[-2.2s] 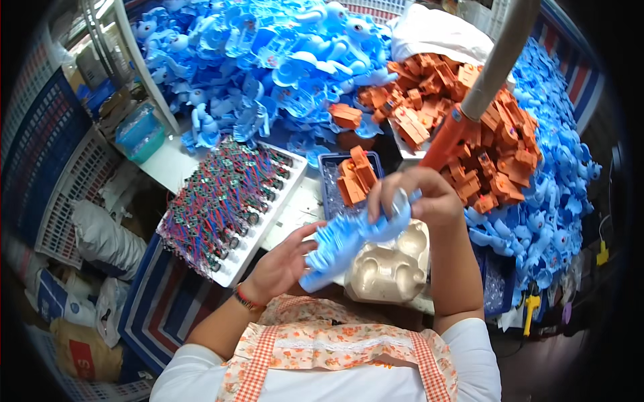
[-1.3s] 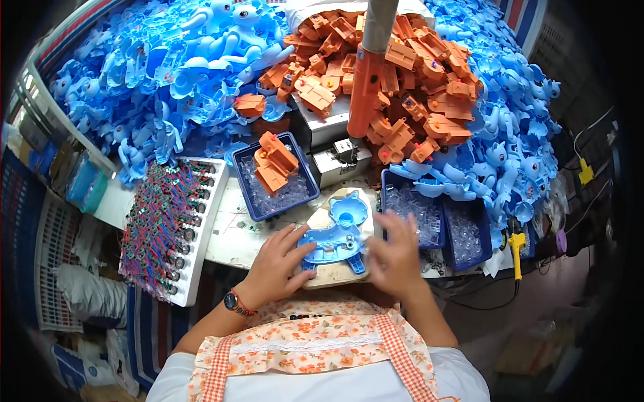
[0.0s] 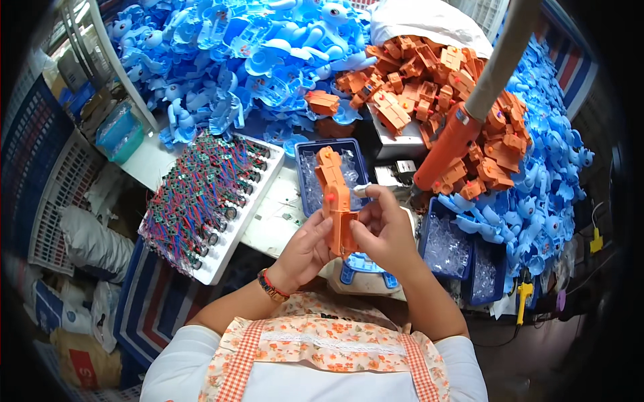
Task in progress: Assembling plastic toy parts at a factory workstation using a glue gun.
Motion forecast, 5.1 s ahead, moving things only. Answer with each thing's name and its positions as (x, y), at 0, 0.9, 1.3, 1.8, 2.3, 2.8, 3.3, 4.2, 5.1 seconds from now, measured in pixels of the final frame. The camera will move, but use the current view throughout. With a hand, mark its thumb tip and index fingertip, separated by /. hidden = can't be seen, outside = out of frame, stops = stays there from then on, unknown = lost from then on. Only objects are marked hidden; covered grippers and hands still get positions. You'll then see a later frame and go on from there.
orange plastic gearbox: (340, 219) (357, 262) (358, 268) (361, 265) (363, 274) (361, 266) (352, 257) (355, 273) (366, 252)
left hand: (325, 218)/(343, 209) (346, 253)/(364, 255) (352, 258)/(368, 259) (353, 255)/(368, 252) (363, 274)/(371, 260) (360, 284)/(366, 254) (358, 271)/(359, 248) (364, 279)/(370, 263) (366, 262)/(362, 244)
right hand: (352, 224)/(357, 194) (374, 254)/(380, 252) (380, 262)/(387, 256) (378, 269)/(378, 259) (374, 279)/(380, 268) (375, 295)/(378, 254) (362, 277)/(372, 250) (382, 279)/(385, 279) (393, 253)/(401, 234)

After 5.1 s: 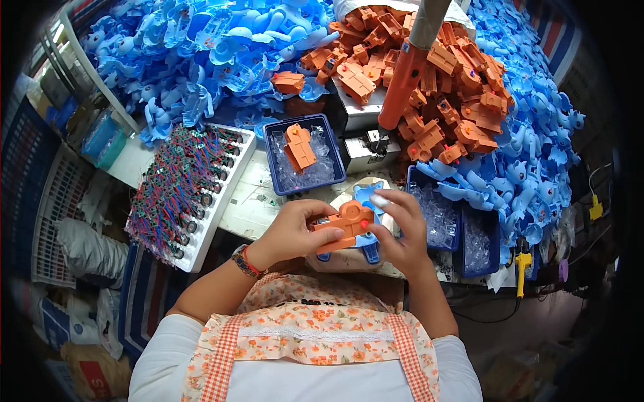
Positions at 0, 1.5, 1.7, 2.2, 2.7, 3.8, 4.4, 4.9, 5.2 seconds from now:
orange plastic gearbox: (342, 226) (379, 214) (319, 235) stops
yellow soldering gun: (523, 263) (523, 263) (521, 273) (524, 295) (506, 266) (470, 256) (396, 273) (351, 191) (350, 183)
small circuit with red and blue wires: hidden hidden hidden hidden hidden (178, 194) (205, 172) (294, 223) (304, 233)
left hand: (341, 235)/(337, 217) (367, 244)/(358, 214) (327, 237)/(324, 211) (206, 156)/(202, 152) (188, 165)/(188, 156) (180, 195)/(181, 187) (183, 181)/(185, 164) (275, 230)/(274, 214) (297, 243)/(303, 231)
right hand: (368, 224)/(375, 203) (520, 274)/(521, 272) (531, 260)/(533, 261) (543, 288)/(543, 282) (532, 263)/(533, 255) (511, 247)/(512, 237) (493, 264)/(489, 235) (325, 225)/(322, 209) (326, 223)/(324, 205)

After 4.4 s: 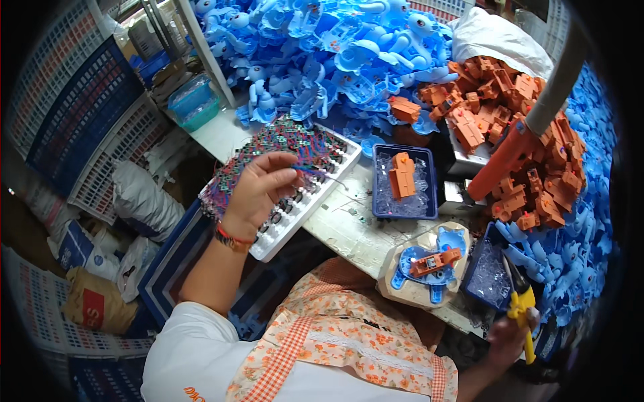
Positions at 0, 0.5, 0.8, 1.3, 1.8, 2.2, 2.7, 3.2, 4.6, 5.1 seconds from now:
yellow soldering gun: (522, 307) (448, 235) (449, 228) (441, 223) (445, 230) (445, 231) (450, 232) (441, 235) (485, 281) (443, 315)
small circuit with red and blue wires: (312, 172) (389, 248) (395, 259) (395, 261) (394, 262) (393, 257) (394, 262) (390, 259) (398, 250) (404, 268)
left hand: (288, 173)/(293, 157) (367, 248)/(370, 233) (382, 265)/(390, 256) (380, 285)/(390, 264) (380, 274)/(382, 262) (375, 256)/(376, 251) (381, 268)/(384, 257) (375, 256)/(375, 249) (395, 253)/(396, 247) (398, 271)/(396, 270)
right hand: (526, 331)/(531, 305) (415, 257)/(424, 243) (418, 256)/(427, 240) (417, 254)/(423, 232) (418, 260)/(423, 240) (419, 257)/(423, 241) (425, 255)/(429, 241) (413, 258)/(418, 244) (487, 302)/(503, 272) (427, 335)/(461, 320)

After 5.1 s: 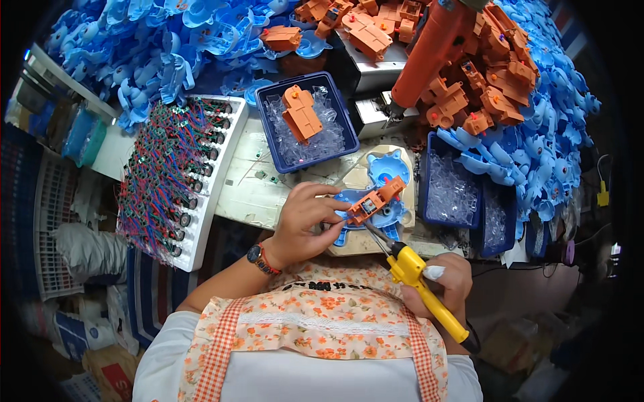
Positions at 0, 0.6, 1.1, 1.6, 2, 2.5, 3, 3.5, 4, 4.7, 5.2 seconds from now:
yellow soldering gun: (408, 267) (395, 269) (393, 269) (395, 269) (424, 266) (455, 251) (426, 265) (397, 268) (397, 267) (412, 269) (409, 269)
right hand: (398, 290)/(432, 269) (382, 286)/(412, 275) (380, 286)/(409, 277) (381, 288)/(413, 278) (418, 285)/(454, 259) (489, 245)/(472, 229) (432, 278)/(456, 257) (388, 282)/(413, 273) (388, 281)/(412, 272) (402, 283)/(435, 273) (399, 283)/(430, 272)

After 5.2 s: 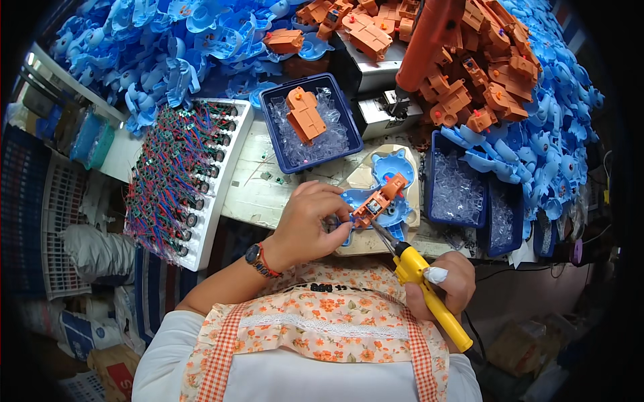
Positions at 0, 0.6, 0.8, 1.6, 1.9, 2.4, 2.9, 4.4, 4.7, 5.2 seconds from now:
yellow soldering gun: (412, 267) (401, 264) (402, 265) (424, 263) (425, 261) (421, 246) (418, 245) (437, 244) stops
small circuit with red and blue wires: (348, 221) (350, 222) (349, 222) (350, 222) (350, 222) (350, 211) (352, 212) (320, 205) (325, 203) (328, 202)
left hand: (345, 226)/(340, 222) (345, 226)/(341, 222) (345, 226)/(341, 222) (345, 226)/(340, 222) (346, 224)/(342, 221) (349, 211)/(349, 207) (352, 212)/(350, 209) (313, 185)/(311, 182) (326, 191)/(324, 187) (326, 191)/(325, 185)
right hand: (403, 282)/(433, 271) (386, 279)/(415, 269) (387, 280)/(419, 269) (420, 285)/(447, 267) (422, 281)/(449, 264) (420, 258)/(447, 245) (416, 255)/(443, 243) (435, 254)/(462, 241) stops

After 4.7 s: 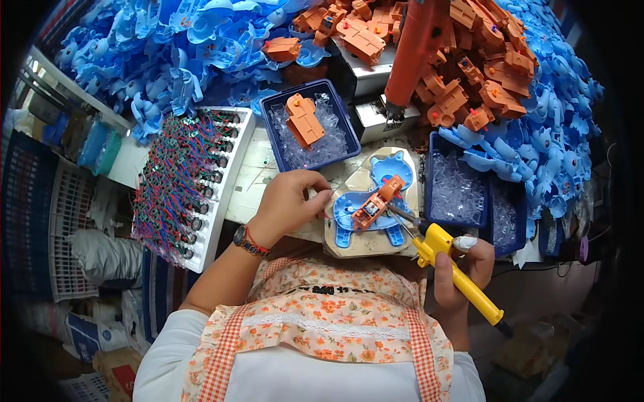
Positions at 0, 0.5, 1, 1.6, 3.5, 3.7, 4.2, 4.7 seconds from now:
yellow soldering gun: (435, 245) (437, 246) (425, 250) (425, 253) (421, 256) (423, 256) (432, 254) (441, 252)
small circuit with red and blue wires: (326, 206) (327, 204) (346, 212) (357, 214) hidden (359, 219) (334, 208) (334, 208)
left hand: (327, 195)/(324, 190) (326, 194)/(324, 188) (349, 213)/(350, 207) (355, 218)/(360, 212) unknown
right hand: (433, 257)/(462, 242) (436, 256)/(462, 242) (425, 266)/(451, 251) (423, 266)/(448, 253) (413, 271)/(444, 257) (414, 271)/(446, 258) (430, 269)/(454, 255) (436, 266)/(464, 253)

